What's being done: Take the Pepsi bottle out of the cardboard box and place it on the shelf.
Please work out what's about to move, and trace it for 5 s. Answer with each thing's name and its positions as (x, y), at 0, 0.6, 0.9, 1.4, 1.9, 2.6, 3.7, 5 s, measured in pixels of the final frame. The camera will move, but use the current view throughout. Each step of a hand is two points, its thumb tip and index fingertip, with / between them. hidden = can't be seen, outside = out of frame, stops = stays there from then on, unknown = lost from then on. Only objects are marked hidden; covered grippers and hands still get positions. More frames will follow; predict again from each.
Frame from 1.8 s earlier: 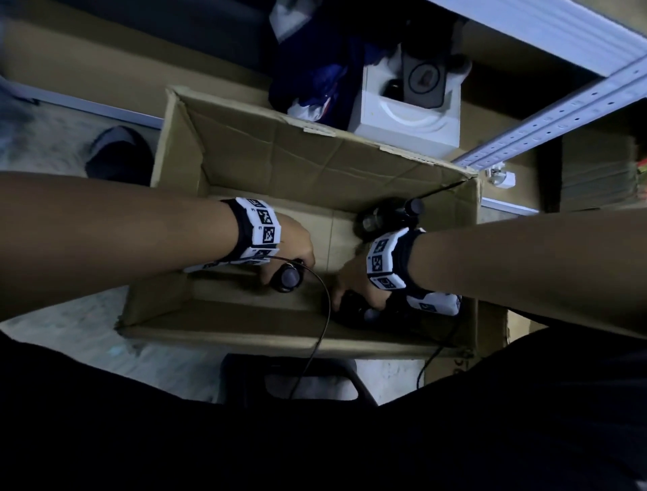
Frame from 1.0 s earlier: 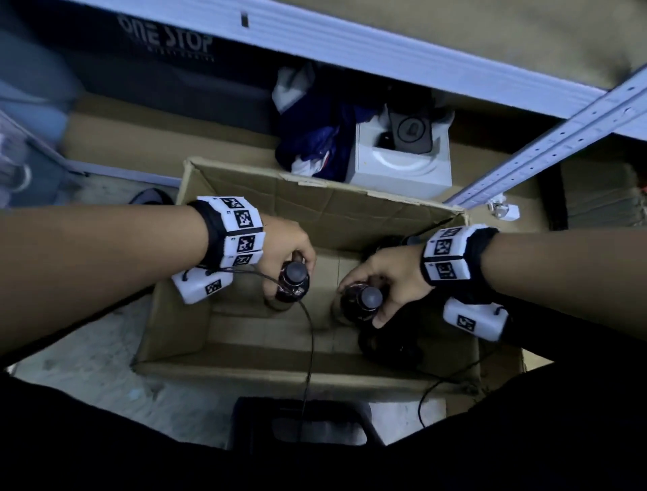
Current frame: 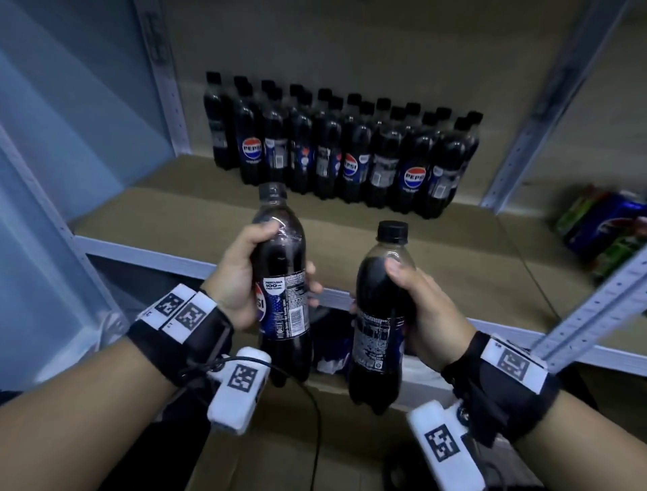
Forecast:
Pepsi bottle: (281, 286) (212, 185) (193, 158) (202, 136) (220, 136) (223, 131) (220, 113) (220, 113)
Pepsi bottle: (381, 319) (312, 188) (275, 159) (254, 152) (255, 155) (255, 156) (217, 144) (224, 163)
left hand: (289, 238)/(311, 258) (229, 135)/(217, 139) (202, 127)/(179, 128) (217, 117)/(195, 114) (227, 145)/(211, 135) (231, 147)/(210, 138) (236, 152)/(216, 140) (326, 326)/(310, 292)
right hand: (380, 274)/(362, 274) (297, 127)/(300, 142) (257, 109)/(271, 117) (238, 117)/(253, 124) (237, 143)/(253, 129) (241, 157)/(257, 127) (285, 232)/(281, 208) (356, 301)/(358, 272)

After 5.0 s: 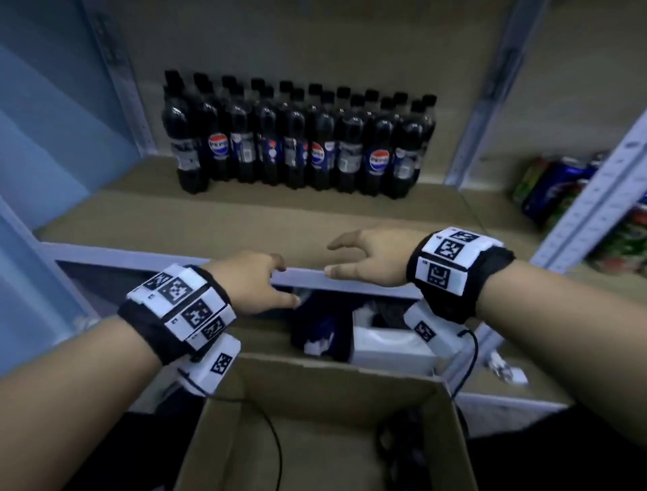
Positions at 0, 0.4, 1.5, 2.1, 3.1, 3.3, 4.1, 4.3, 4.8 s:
Pepsi bottle: hidden hidden outside (324, 490) (280, 461) (283, 455) (287, 457) (294, 444) (297, 348)
Pepsi bottle: hidden hidden hidden outside outside (322, 488) (326, 466) (338, 450) (376, 348)
left hand: (301, 298)/(284, 270) (348, 444)/(342, 406) outside/(388, 490) outside/(339, 472) (276, 463)/(303, 433) (274, 463)/(298, 437) (281, 475)/(302, 444) (290, 465)/(308, 429) (295, 345)/(296, 325)
right hand: (325, 269)/(328, 245) (379, 414)/(378, 386) outside outside (329, 490)/(323, 479) (325, 479)/(320, 465) (328, 487)/(325, 442) (337, 467)/(331, 430) (370, 331)/(372, 316)

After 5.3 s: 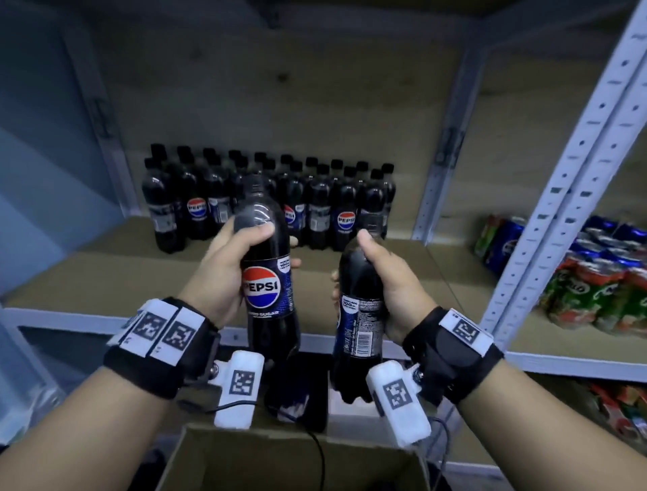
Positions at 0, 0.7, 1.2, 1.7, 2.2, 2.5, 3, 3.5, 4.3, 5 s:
Pepsi bottle: (266, 273) (316, 233) (318, 245) (328, 231) (336, 220) (336, 217) (330, 219) stops
Pepsi bottle: (360, 309) (377, 250) (376, 258) (366, 235) (361, 224) (362, 221) (361, 212) stops
left hand: (273, 230)/(275, 219) (334, 222)/(315, 209) (329, 269)/(314, 232) (334, 259)/(319, 225) (341, 244)/(325, 218) (341, 244)/(324, 221) (333, 274)/(321, 244) (351, 392)/(329, 374) outside/(387, 481) outside
right hand: (355, 235)/(343, 259) (358, 228)/(370, 224) (357, 276)/(374, 250) (352, 249)/(372, 237) (353, 243)/(372, 233) (352, 239)/(372, 233) (362, 261)/(376, 245) (384, 399)/(397, 387) outside outside

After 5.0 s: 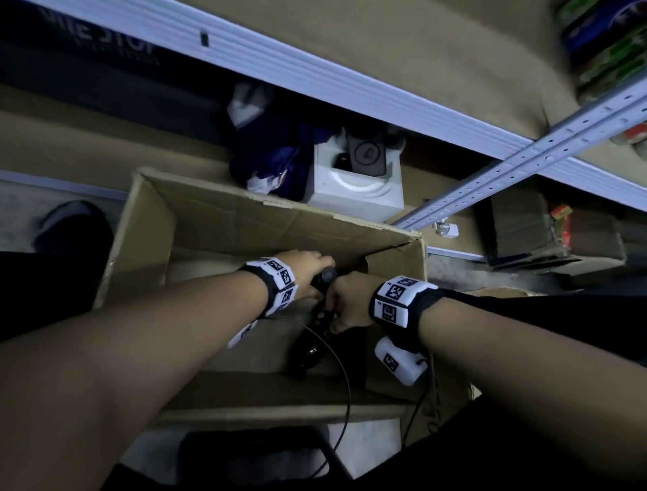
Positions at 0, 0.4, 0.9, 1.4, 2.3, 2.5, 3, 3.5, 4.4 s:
Pepsi bottle: (321, 283) (269, 275) (253, 266) (257, 256) (279, 79) hidden hidden outside outside
Pepsi bottle: (309, 349) (309, 349) (274, 297) (286, 308) (566, 122) outside outside outside outside
left hand: (319, 297)/(326, 269) (267, 293)/(274, 260) (256, 287)/(257, 253) (263, 281)/(262, 248) (276, 126)/(277, 51) outside unknown
right hand: (332, 329)/(334, 314) (304, 329)/(299, 313) (282, 310)/(265, 286) (289, 323)/(280, 297) (465, 106)/outside outside outside outside outside

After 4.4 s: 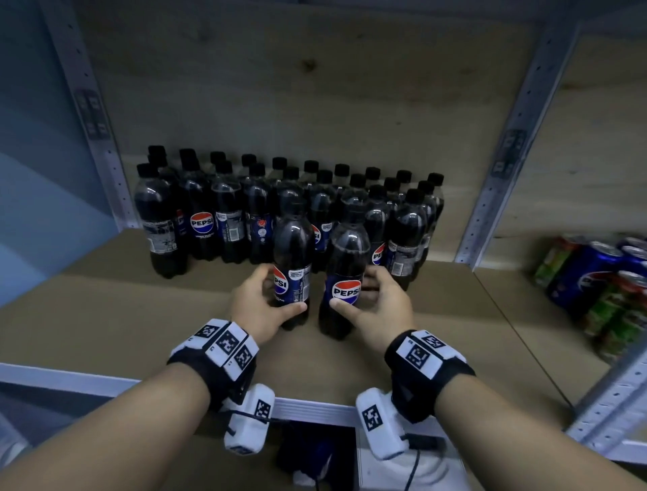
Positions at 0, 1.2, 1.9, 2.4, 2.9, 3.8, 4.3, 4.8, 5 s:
Pepsi bottle: (375, 233) (375, 233) (373, 240) (371, 239) (368, 245) stops
Pepsi bottle: (292, 263) (298, 239) (299, 231) (299, 229) (300, 235) stops
Pepsi bottle: (345, 271) (335, 252) (336, 239) stops
left hand: (305, 307)/(283, 270) (347, 281)/(269, 211) (346, 264)/(279, 218) (350, 262)/(281, 217) (335, 279)/(297, 249) outside outside outside outside
right hand: (330, 301)/(354, 271) (384, 232)/(421, 184) (363, 244)/(432, 230) (363, 245)/(426, 233) (380, 286)/(400, 269) outside outside outside outside

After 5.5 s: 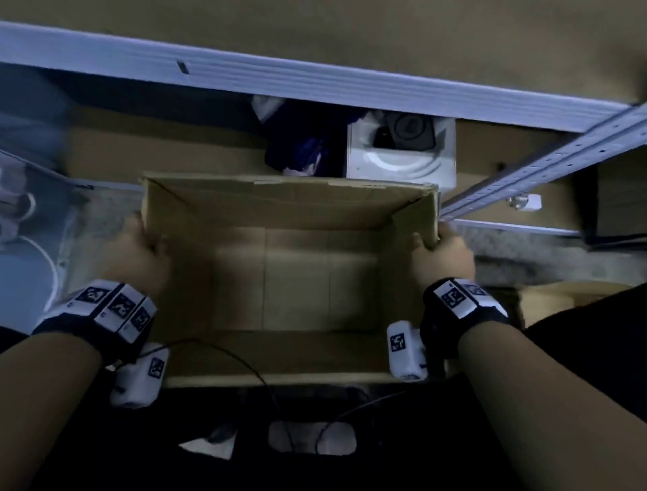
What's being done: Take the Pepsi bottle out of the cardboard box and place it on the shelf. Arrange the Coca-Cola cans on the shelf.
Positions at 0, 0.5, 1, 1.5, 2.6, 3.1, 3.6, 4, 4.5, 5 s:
open cardboard box: (290, 278) (301, 273) (304, 265) (242, 273) (93, 368) (112, 357) (116, 367) stops
left hand: (160, 239)/(142, 239) (162, 233)/(141, 227) (148, 268)/(151, 265) outside/(6, 321) outside outside outside unknown
right hand: (416, 236)/(422, 234) (415, 234)/(424, 237) (423, 259)/(424, 248) (375, 259)/(366, 228) outside (12, 239)/(11, 219) outside/(13, 238) unknown

